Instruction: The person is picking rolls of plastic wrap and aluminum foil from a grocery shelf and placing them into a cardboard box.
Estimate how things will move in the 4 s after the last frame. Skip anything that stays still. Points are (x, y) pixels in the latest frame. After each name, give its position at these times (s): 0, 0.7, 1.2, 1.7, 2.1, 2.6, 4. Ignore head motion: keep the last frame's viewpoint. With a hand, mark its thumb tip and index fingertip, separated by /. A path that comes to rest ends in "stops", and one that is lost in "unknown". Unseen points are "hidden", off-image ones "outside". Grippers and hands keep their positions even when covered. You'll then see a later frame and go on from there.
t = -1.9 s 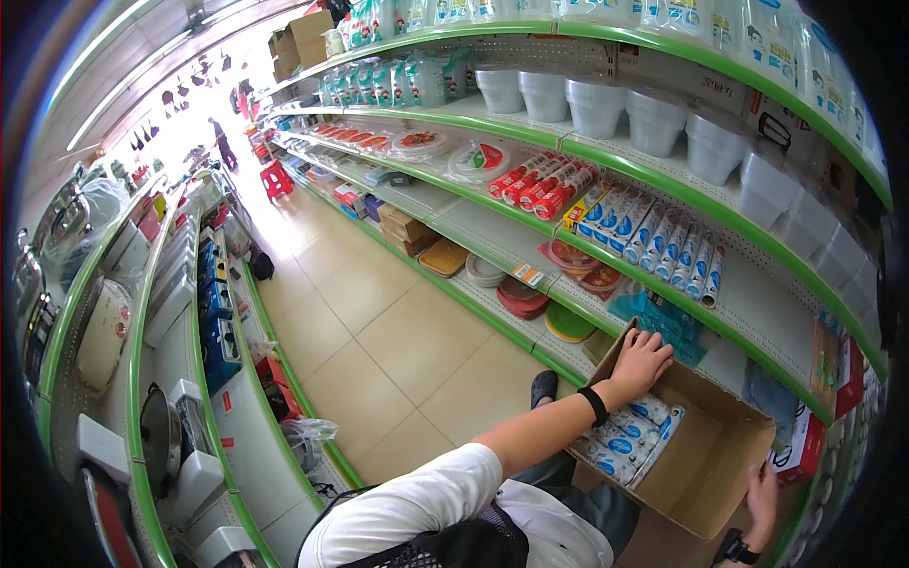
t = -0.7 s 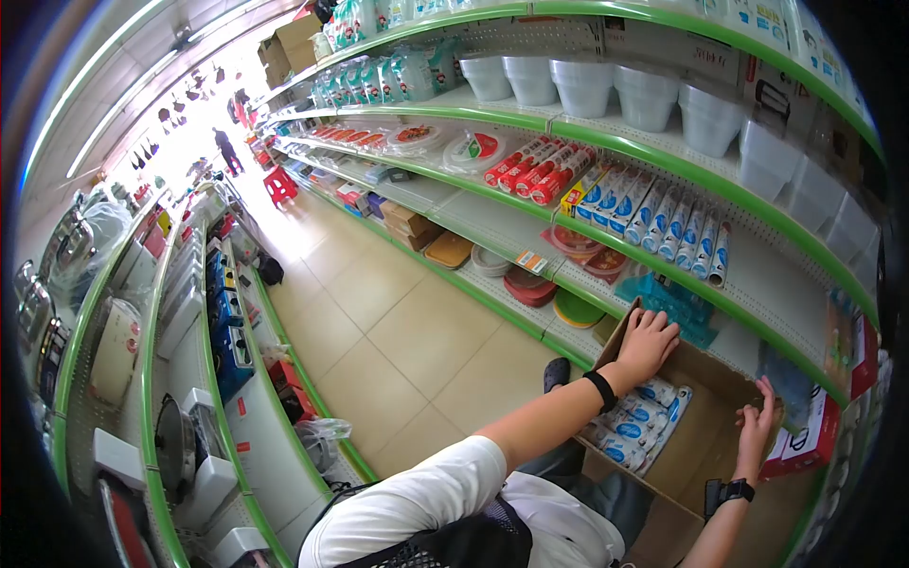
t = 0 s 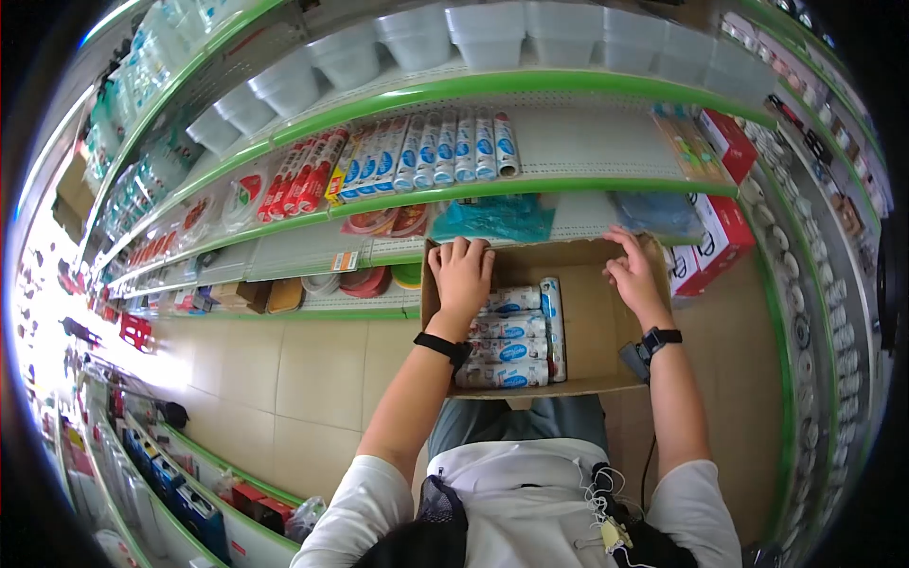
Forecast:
open cardboard box: (543, 315) (548, 317) (546, 320) (546, 319) (545, 319) (544, 319) (534, 296)
right hand: (611, 261)/(605, 236) (612, 262)/(603, 235) (595, 281)/(589, 242) (594, 284)/(590, 240) (596, 282)/(590, 239) (596, 280)/(590, 237) (572, 211)/(566, 192)

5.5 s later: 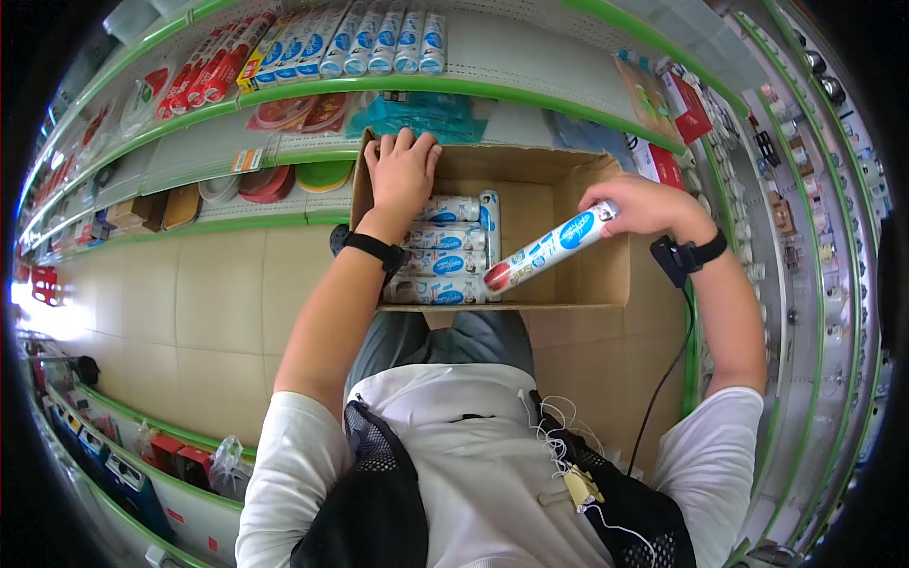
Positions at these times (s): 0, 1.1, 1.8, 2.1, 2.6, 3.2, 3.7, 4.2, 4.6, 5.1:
open cardboard box: (494, 227) (491, 224) (499, 227) (490, 223) (466, 218) (445, 206) (427, 207) (420, 196) (435, 225) (452, 261)
white and blue plastic wrap roll with red end: (551, 247) (465, 253) stops
white and blue plastic wrap roll: (433, 44) (433, 44) (433, 44) (433, 44) (433, 44) (433, 44) (434, 39) (449, 36) (532, 65) (564, 251)
left hand: (435, 146)/(428, 143) (433, 143)/(427, 139) (437, 143)/(430, 141) (417, 119)/(409, 117) (391, 113)/(382, 109) (379, 128)/(369, 130) (379, 129)/(366, 131) (366, 126)/(357, 129) (369, 142)/(359, 143) (383, 168)/(371, 167)
right hand: (605, 230)/(585, 205) (566, 192)/(580, 188) (605, 249)/(599, 226) (603, 251)/(594, 232) (587, 242)/(574, 220) (570, 154)/(579, 149) (424, 50)/(448, 46) (448, 25)/(449, 42) (629, 79)/(598, 71) (610, 241)/(614, 208)

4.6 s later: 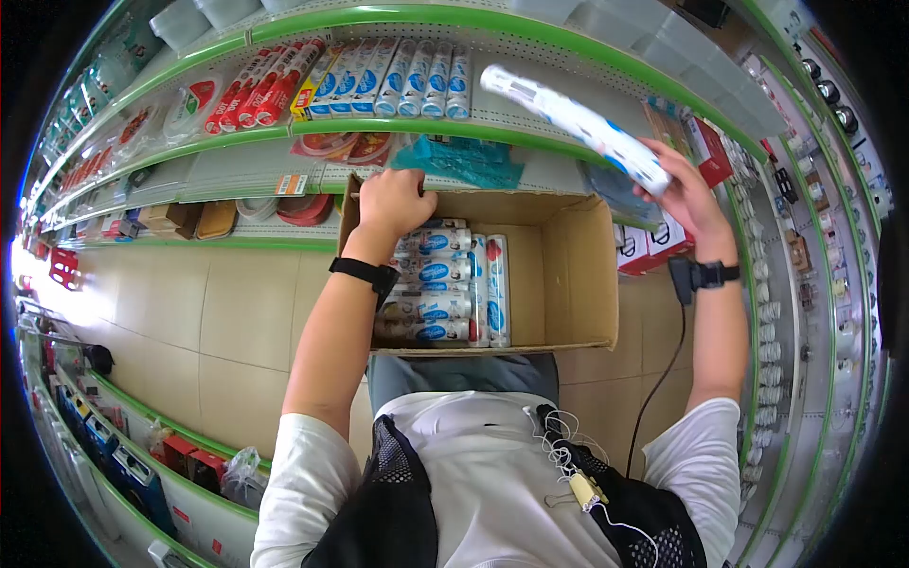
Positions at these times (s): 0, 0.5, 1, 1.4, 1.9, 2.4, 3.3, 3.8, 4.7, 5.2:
open cardboard box: (483, 271) (497, 306) (492, 298) (487, 297) (487, 293) (488, 296) (482, 281) (466, 256) (479, 272) (496, 288)
white and blue plastic wrap roll: (575, 125) (595, 297) (550, 303) (548, 269) (527, 233) (468, 231) (462, 227) stops
white and blue plastic wrap roll: (459, 84) (459, 84) (459, 84) (459, 84) (459, 84) (459, 84) (459, 84) (459, 84) (525, 106) (557, 254)
left hand: (426, 190)/(416, 189) (442, 218)/(430, 216) (434, 214)/(421, 212) (430, 212)/(418, 211) (434, 210)/(421, 208) (435, 214)/(423, 211) (431, 203)/(419, 201) (411, 184)/(401, 185) (427, 195)/(417, 194) (444, 206)/(435, 202)
right hand: (663, 151)/(636, 139) (638, 297)/(643, 269) (578, 284)/(586, 257) (586, 273)/(588, 235) (594, 258)/(597, 223) (521, 247)/(518, 222) (484, 223)/(486, 230) (456, 96)/(474, 103) (592, 119)/(572, 130) (645, 268)/(625, 260)

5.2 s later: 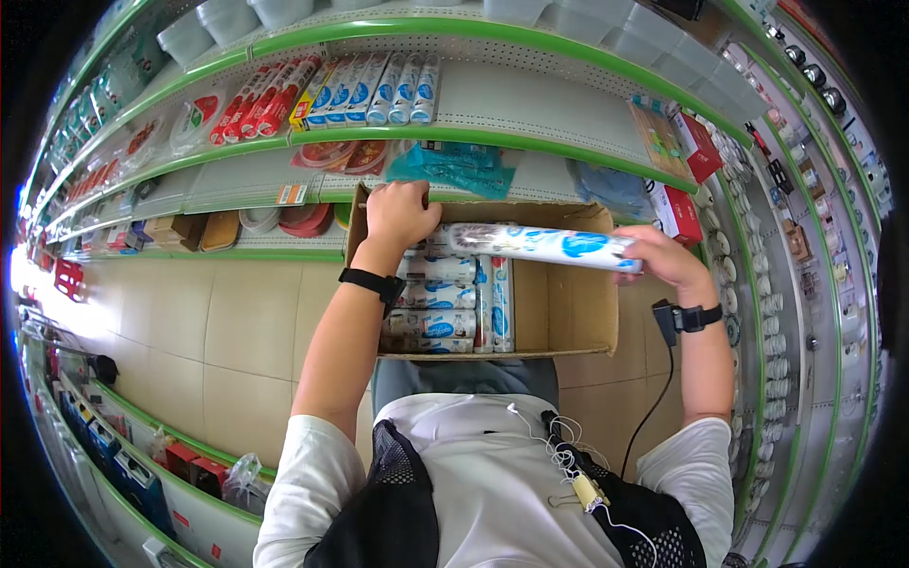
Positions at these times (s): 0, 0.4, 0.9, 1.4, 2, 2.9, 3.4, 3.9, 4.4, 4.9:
open cardboard box: (483, 277) (483, 283) (478, 280) (481, 275) (486, 262) (507, 239) (499, 246) (494, 260) (484, 279) (486, 279)
white and blue plastic wrap roll: (544, 246) (461, 242) (449, 243) stops
white and blue plastic wrap roll: (425, 92) (425, 92) (425, 92) (425, 92) (425, 92) (439, 82) (439, 86) (444, 151) (450, 267) (478, 255)
left hand: (431, 200)/(422, 198) (434, 205)/(422, 203) (426, 203)/(416, 201) (431, 199)/(419, 200) (432, 148)/(430, 148) (445, 113)/(421, 96) (439, 90)/(428, 94) (357, 143)/(367, 145) (384, 250)/(387, 247) (460, 290)/(458, 274)
right hand: (626, 245)/(607, 241) (506, 248)/(497, 223) (491, 219)/(491, 225) (526, 203)/(533, 196) (522, 193)/(533, 197) (526, 181)/(536, 185) (528, 186)/(538, 189) (529, 195)/(541, 200) (521, 208)/(534, 211) (522, 209)/(534, 213)

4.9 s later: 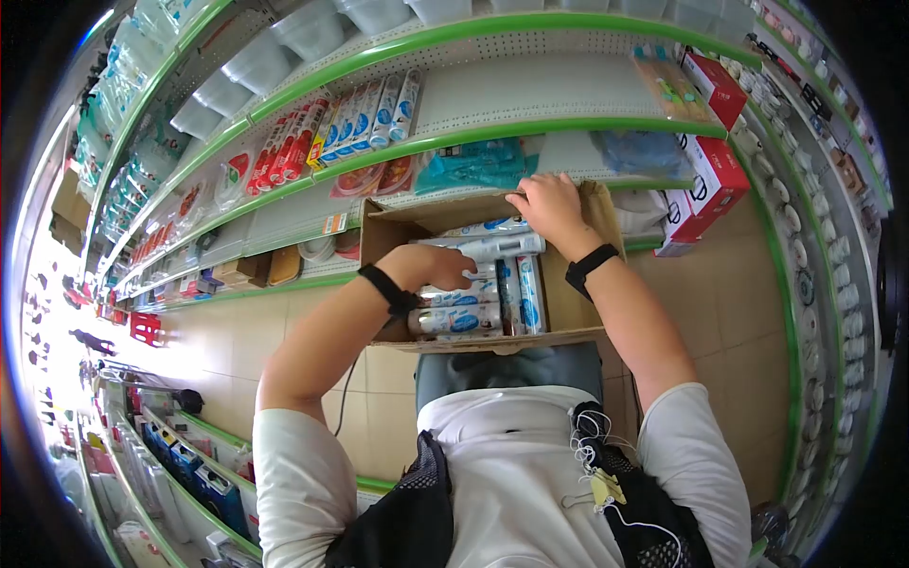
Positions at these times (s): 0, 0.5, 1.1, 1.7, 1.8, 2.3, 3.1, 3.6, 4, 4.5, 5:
open cardboard box: (490, 270) (493, 269) (491, 267) (491, 257) (490, 249) (490, 230) (489, 279) stops
white and blue plastic wrap roll: (405, 106) (405, 106) (405, 106) (405, 106) (406, 104) (405, 111) (427, 246) (461, 258) (470, 283) (465, 263) (481, 257)
left hand: (468, 284)/(471, 270) (478, 263)/(478, 246) (483, 241)/(483, 244) (409, 124)/(397, 122) (413, 116)/(402, 119) (416, 121)/(404, 127) (330, 266)/(358, 235) (393, 275)/(412, 236) (454, 305)/(455, 281) (459, 304)/(460, 270) (469, 281)/(458, 275)
right hand: (511, 194)/(527, 195) (515, 194)/(531, 195) (513, 194)/(527, 195) (515, 190)/(527, 186) (516, 186)/(528, 181) (518, 170)/(528, 166) (512, 204)/(525, 202) stops

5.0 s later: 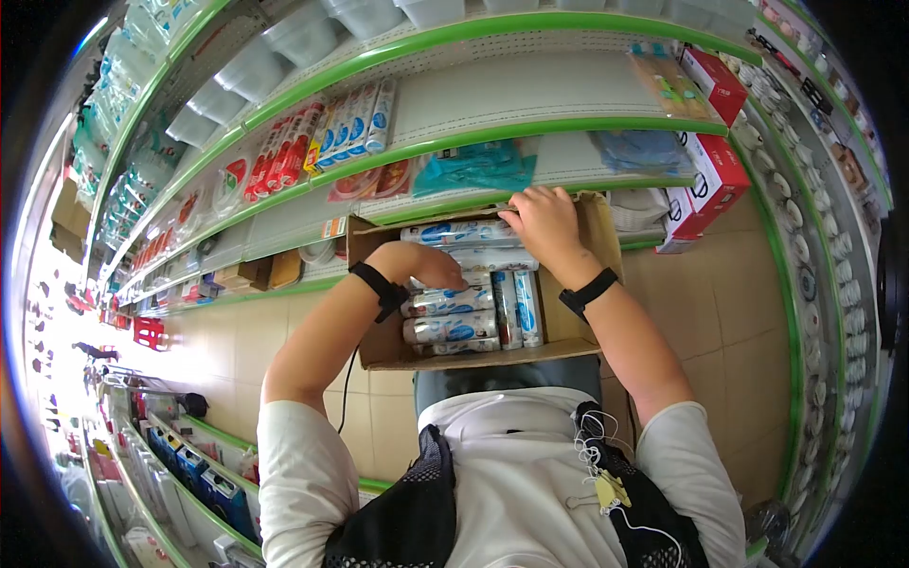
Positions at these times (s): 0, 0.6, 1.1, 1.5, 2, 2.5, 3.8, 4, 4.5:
open cardboard box: (483, 283) (482, 257) (482, 238) (484, 238) (485, 262) (485, 275) (481, 277) (479, 278) (482, 271)
white and blue plastic wrap roll: (381, 116) (381, 116) (386, 122) (399, 118) (389, 173) (440, 263) (479, 234) stops
left hand: (466, 287)/(455, 280) (384, 134)/(373, 128) (396, 131)/(376, 137) (392, 125)/(385, 137) (314, 219)/(339, 209) (354, 292)/(369, 273) (476, 244)/(486, 245) (456, 226)/(470, 229) (426, 205)/(444, 213)
right hand: (504, 210)/(517, 207) (505, 193)/(519, 192) (506, 178)/(518, 177) (509, 176)/(521, 178) (508, 192)/(522, 194) (503, 204)/(520, 204) (502, 204)/(515, 203) (499, 201)/(507, 194) (512, 219)/(523, 221)

